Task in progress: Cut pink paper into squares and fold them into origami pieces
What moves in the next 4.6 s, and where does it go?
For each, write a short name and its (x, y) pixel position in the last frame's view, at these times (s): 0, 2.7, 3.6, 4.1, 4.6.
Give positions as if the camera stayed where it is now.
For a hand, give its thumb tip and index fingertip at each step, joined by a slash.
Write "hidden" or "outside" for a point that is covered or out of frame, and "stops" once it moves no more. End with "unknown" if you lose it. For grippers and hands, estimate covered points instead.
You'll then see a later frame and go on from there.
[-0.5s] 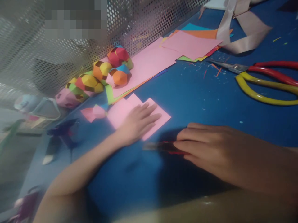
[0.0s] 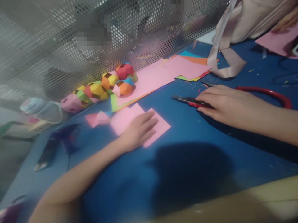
red utility knife: (195, 103) (191, 110) stops
pink paper square: (156, 126) (133, 110) (140, 116) stops
stack of pink paper squares: (126, 118) hidden (128, 129) stops
right hand: (197, 106)/(194, 105) (143, 98)/(147, 103) (141, 102)/(144, 107) (143, 101)/(144, 97) (143, 100)/(145, 98)

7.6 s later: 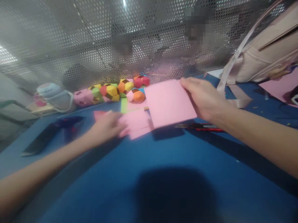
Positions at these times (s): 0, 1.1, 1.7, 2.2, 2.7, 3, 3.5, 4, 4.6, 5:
pink paper square: (169, 103) (178, 134) (173, 142) (171, 145) (172, 146) (172, 146) (172, 146) (176, 144) (172, 147) (174, 145)
left hand: (129, 127)/(126, 119) (160, 132)/(159, 124) (157, 132)/(159, 131) (154, 133)/(159, 135) (153, 134)/(160, 135) (152, 134)/(160, 135) (153, 134)/(160, 134) (173, 153)/(172, 159) (156, 137)/(153, 140) (164, 158)/(166, 165)
right hand: (179, 82)/(180, 90) (183, 115)/(187, 121) (183, 139)/(182, 142) (181, 152)/(181, 154) (184, 153)/(183, 156) (185, 154)/(183, 158) (185, 157)/(186, 161) (187, 159)/(188, 164) (188, 163)/(183, 163) (187, 161)/(184, 162)

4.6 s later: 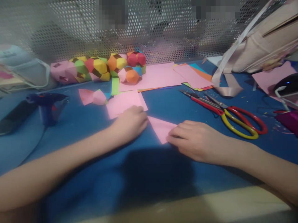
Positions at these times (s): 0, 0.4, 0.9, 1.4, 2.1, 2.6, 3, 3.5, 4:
left hand: (147, 120)/(144, 123) (154, 139)/(155, 146) (155, 143)/(155, 148) (160, 142)/(162, 151) (177, 167)/(165, 152) (177, 169)/(165, 154) (177, 168)/(165, 155) (177, 167)/(165, 156) (176, 163)/(166, 150)
right hand: (175, 143)/(171, 144) (175, 142)/(171, 143) (176, 140)/(171, 143) (177, 142)/(171, 144) (166, 122)/(159, 128) (160, 117)/(156, 121) (158, 119)/(152, 122) stops

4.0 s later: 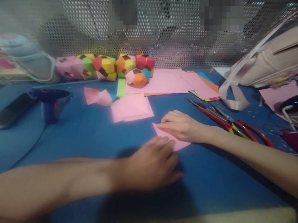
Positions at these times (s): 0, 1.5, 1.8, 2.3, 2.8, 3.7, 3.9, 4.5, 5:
pink paper square: (174, 139) (175, 142) (171, 142) (171, 142) (173, 139) (172, 139) (172, 138) (176, 139) (167, 138)
left hand: (183, 177)/(172, 160) (178, 166)/(169, 154) (164, 146)/(159, 147) (165, 145)/(158, 143) (164, 144)/(159, 145) (162, 144)/(157, 141) (163, 141)/(155, 138) (164, 140)/(166, 133) (153, 133)/(150, 131)
right hand: (165, 128)/(157, 129) (162, 128)/(154, 127) (164, 128)/(153, 125) (165, 129)/(154, 125) (183, 133)/(171, 134) (193, 140)/(179, 138) (208, 145)/(192, 144) (195, 133)/(182, 129) (181, 153)/(174, 140)

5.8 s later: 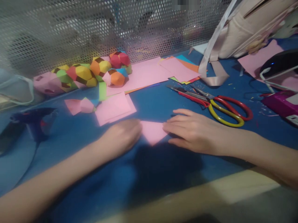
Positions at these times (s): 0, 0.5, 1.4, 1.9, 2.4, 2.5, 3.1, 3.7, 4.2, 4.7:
pink paper square: (153, 131) (154, 130) (157, 122) (160, 125) (163, 127) (163, 126) (164, 136) (156, 143) (157, 144) (154, 144)
left hand: (140, 134)/(139, 132) (140, 130)/(149, 119) (146, 121)/(143, 117) (147, 124)/(143, 124) (145, 124)/(144, 123) (144, 125)/(145, 120) (143, 126)/(146, 121) (141, 128)/(145, 129) (146, 161)/(152, 165) (147, 166)/(146, 169)
right hand: (168, 139)/(164, 134) (166, 124)/(163, 123) (169, 119)/(160, 101) (167, 118)/(159, 99) (175, 121)/(161, 102) (175, 119)/(160, 103) (168, 124)/(165, 127) (165, 146)/(166, 146) (164, 147)/(166, 149) (162, 156)/(165, 158)

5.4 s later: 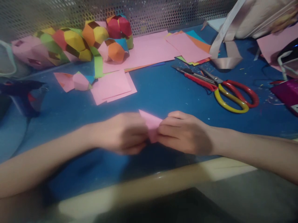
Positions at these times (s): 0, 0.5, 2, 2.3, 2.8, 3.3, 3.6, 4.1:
pink paper square: (153, 125) (152, 125) (150, 122) (146, 121) (153, 123) (159, 126) (164, 128) (161, 127)
left hand: (143, 145)/(143, 148) (143, 147)/(150, 150) (160, 155)/(152, 157) (163, 161)/(152, 156) (162, 164)/(152, 157) (161, 164)/(151, 155) (163, 155)/(153, 141) (159, 137)/(145, 120)
right hand: (161, 138)/(161, 139) (161, 137)/(162, 140) (161, 133)/(153, 132) (161, 131)/(147, 127) (162, 127)/(142, 119) (201, 132)/(175, 123) (212, 140)/(187, 126) (208, 140)/(186, 127)

